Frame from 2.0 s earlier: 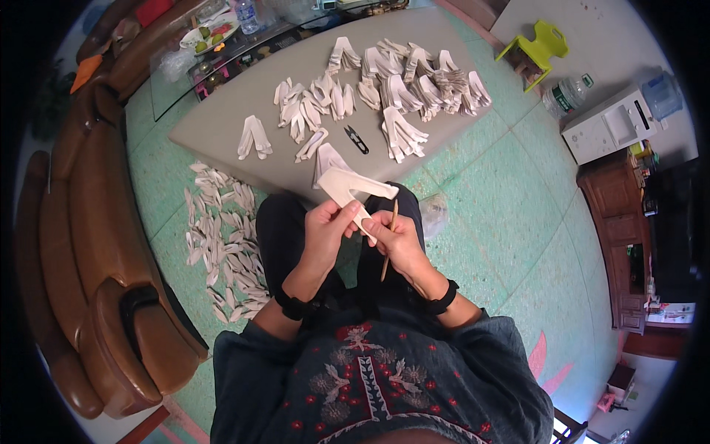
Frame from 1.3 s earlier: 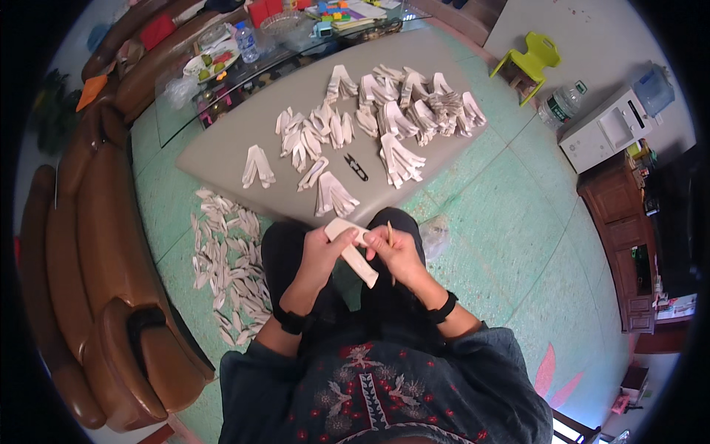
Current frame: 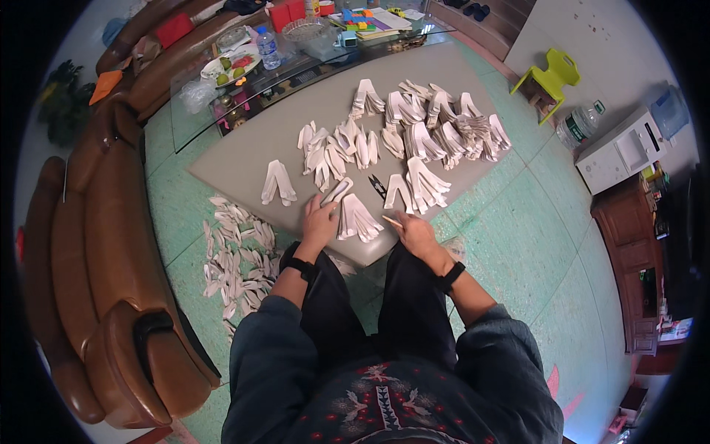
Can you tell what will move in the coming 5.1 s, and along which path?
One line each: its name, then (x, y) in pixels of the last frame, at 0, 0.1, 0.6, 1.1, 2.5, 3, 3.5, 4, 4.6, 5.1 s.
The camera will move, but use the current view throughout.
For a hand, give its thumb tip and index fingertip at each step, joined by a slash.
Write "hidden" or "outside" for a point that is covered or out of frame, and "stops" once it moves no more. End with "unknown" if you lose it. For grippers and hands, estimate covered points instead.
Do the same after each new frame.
cream V-shaped fabric piece: hidden hidden (365, 232) (369, 271) (384, 276) (386, 273) (385, 273) (379, 268) (386, 268) (380, 271)
thin wooden stick: (401, 226) (400, 230) (387, 237) (409, 282) (440, 305) hidden hidden hidden (441, 313) (444, 309)
left hand: (332, 215)/(329, 203) (330, 217)/(328, 201) (381, 275)/(380, 258) (359, 259)/(361, 245) (365, 263)/(373, 258) (370, 258)/(373, 255) (371, 260)/(372, 255) (366, 259)/(370, 257) (369, 258)/(373, 256) (380, 272)/(380, 259)
right hand: (395, 225)/(397, 218) (396, 229)/(400, 224) (376, 236)/(380, 238) (381, 280)/(386, 275) (393, 275)/(401, 279) (392, 268)/(395, 275) (392, 266)/(394, 275) (384, 275)/(389, 283) (384, 278)/(393, 284) (387, 273)/(391, 276)

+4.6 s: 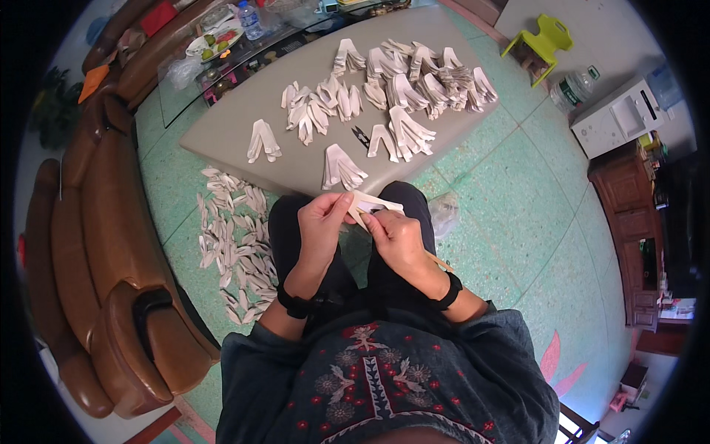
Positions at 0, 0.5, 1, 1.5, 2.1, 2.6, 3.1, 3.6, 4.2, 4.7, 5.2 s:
cream V-shaped fabric piece: (366, 208) (361, 212) (365, 206) (365, 208) (376, 237) (366, 236) (364, 227) (372, 233) (371, 235) (366, 240) (356, 245)
thin wooden stick: (427, 254) (429, 250) (432, 246) (414, 225) (392, 198) (386, 228) (413, 226) (421, 228) (424, 225) (417, 229) (410, 236)
left hand: (348, 197)/(353, 197) (361, 213)/(361, 201) (351, 203)/(354, 193) (348, 200)/(352, 198) (355, 216)/(357, 215) (353, 213)/(358, 215) (342, 208)/(346, 209) (343, 230)/(347, 224) (349, 227)/(352, 218) (357, 226)/(358, 222) (363, 227)/(363, 222)
right hand: (365, 218)/(375, 225) (368, 212)/(373, 217) (371, 213)/(377, 215) (376, 207)/(380, 211) (370, 204)/(367, 212) (382, 230)/(380, 221) (392, 219)/(392, 210) (389, 221)/(396, 212) (396, 219)/(402, 221) (389, 226)/(397, 230) (383, 224)/(389, 228)

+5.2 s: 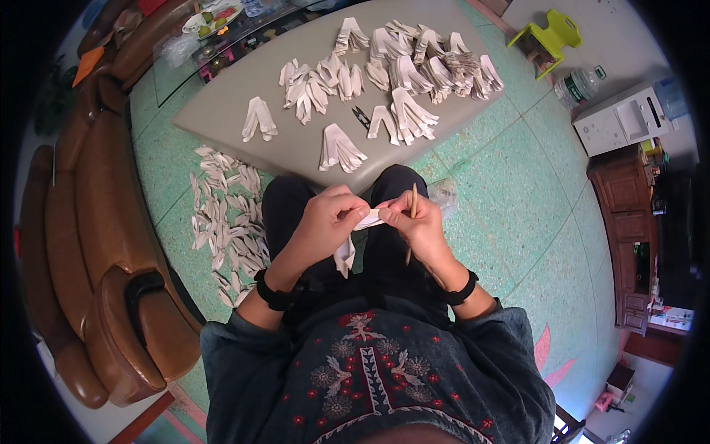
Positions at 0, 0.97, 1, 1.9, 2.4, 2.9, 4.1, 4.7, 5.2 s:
cream V-shaped fabric piece: (355, 230) (357, 206) (357, 209) (377, 212) (371, 215) (370, 221) (376, 231) (379, 232) (372, 236)
thin wooden stick: (412, 223) (409, 210) (407, 210) (421, 201) hidden hidden (409, 213) (405, 219) (399, 229)
left hand: (362, 212)/(363, 206) (351, 201)/(353, 183) (350, 202)/(351, 183) (350, 204)/(352, 195) (365, 208)/(365, 196) (363, 205)/(361, 199) (353, 219)/(353, 210) (360, 220)/(359, 206) (357, 213)/(357, 203)
right hand: (384, 209)/(390, 213) (386, 208)/(386, 210) (385, 209)/(386, 211) (392, 194)/(388, 195) (387, 200)/(383, 198) (384, 202)/(382, 199) (383, 213)/(385, 208) (391, 223)/(392, 217) (376, 219)/(379, 209)

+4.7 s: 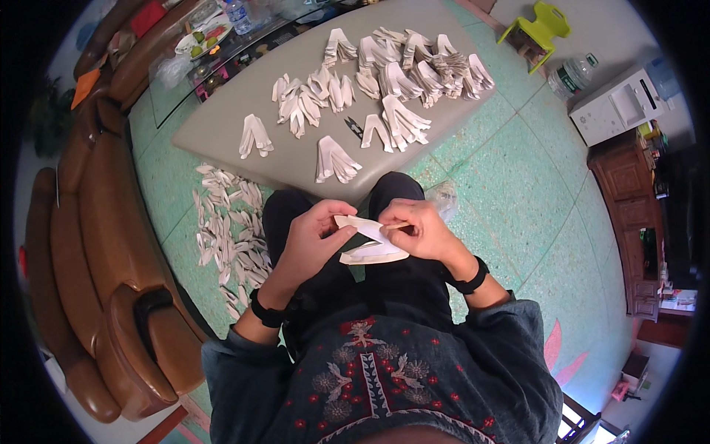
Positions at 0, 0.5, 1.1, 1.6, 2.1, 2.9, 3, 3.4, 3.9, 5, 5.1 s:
cream V-shaped fabric piece: (374, 240) (367, 244) (366, 251) (367, 246) (375, 239) (372, 228) (366, 222) (367, 218) (352, 208) (351, 196) (353, 197)
thin wooden stick: (398, 225) (392, 236) hidden hidden (393, 214) (398, 207) (399, 207) (399, 212) (397, 215) (396, 200) (383, 210)
left hand: (354, 229)/(352, 216) (350, 223)/(350, 213) (346, 219)/(348, 212) (349, 216)/(344, 213) (347, 221)/(349, 219) (362, 214)/(352, 220) (356, 211)/(344, 219) (356, 209)/(345, 215) (345, 209)/(349, 211) (342, 196)/(340, 192) (345, 195)/(343, 192)
right hand: (385, 230)/(385, 225) (369, 228)/(371, 218) (366, 233)/(359, 221) (368, 229)/(363, 221) (376, 231)/(386, 234) (363, 202)/(371, 207) (367, 202)/(374, 207) (370, 209)/(377, 216) (373, 215)/(375, 222) (368, 202)/(373, 194) (367, 208)/(372, 195)

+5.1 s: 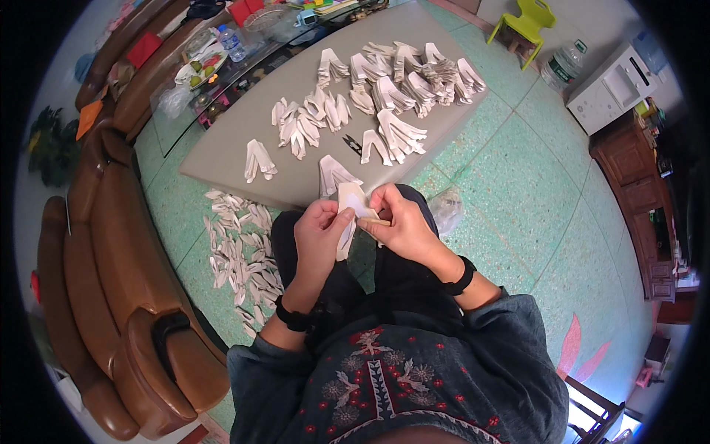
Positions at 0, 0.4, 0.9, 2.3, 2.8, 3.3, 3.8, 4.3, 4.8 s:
cream V-shaped fabric piece: (354, 212) (357, 227) (372, 220) (375, 226) (363, 229) stops
thin wooden stick: (383, 222) (408, 226) (407, 234) (408, 228) (407, 234) (402, 240) (407, 260) (404, 223) (394, 225)
left hand: (346, 211)/(344, 208) (350, 219)/(359, 214) (364, 230)/(363, 221) (371, 228)/(358, 210) (361, 223)/(365, 224) (366, 228)/(368, 227) (359, 222)/(362, 226) (359, 219)/(363, 223) (362, 223)/(367, 221)
right hand: (367, 221)/(371, 208) (380, 232)/(368, 220) (379, 215)/(381, 218) (379, 222)/(385, 208) (381, 216)/(378, 215) (376, 238)/(373, 241) (390, 251)/(387, 259) (374, 224)/(379, 223) (374, 227)/(379, 231)

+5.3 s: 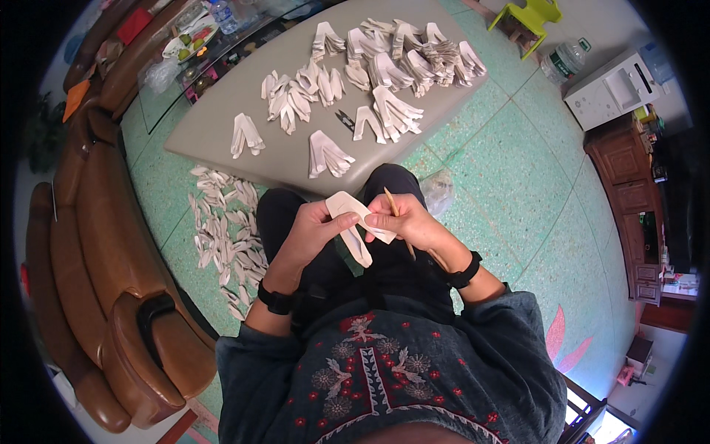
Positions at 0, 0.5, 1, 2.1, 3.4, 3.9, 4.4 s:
cream V-shaped fabric piece: (352, 219) (345, 220) (348, 226) (335, 213) (365, 220) (366, 206) (366, 201)
thin wooden stick: (399, 221) (390, 217) (386, 212) (392, 228) (392, 211) (395, 214) hidden
left hand: (354, 215)/(360, 216) (347, 211)/(351, 212) (343, 212)/(352, 214) (344, 211)/(346, 219) (357, 231)/(365, 233) (353, 220)/(355, 206) (355, 207)/(353, 205)
right hand: (367, 217)/(366, 221) (366, 216)/(366, 214) (364, 224)/(374, 227) (360, 228)/(362, 232) (361, 217)/(361, 218) (368, 201)/(365, 206) (363, 198)/(363, 201)

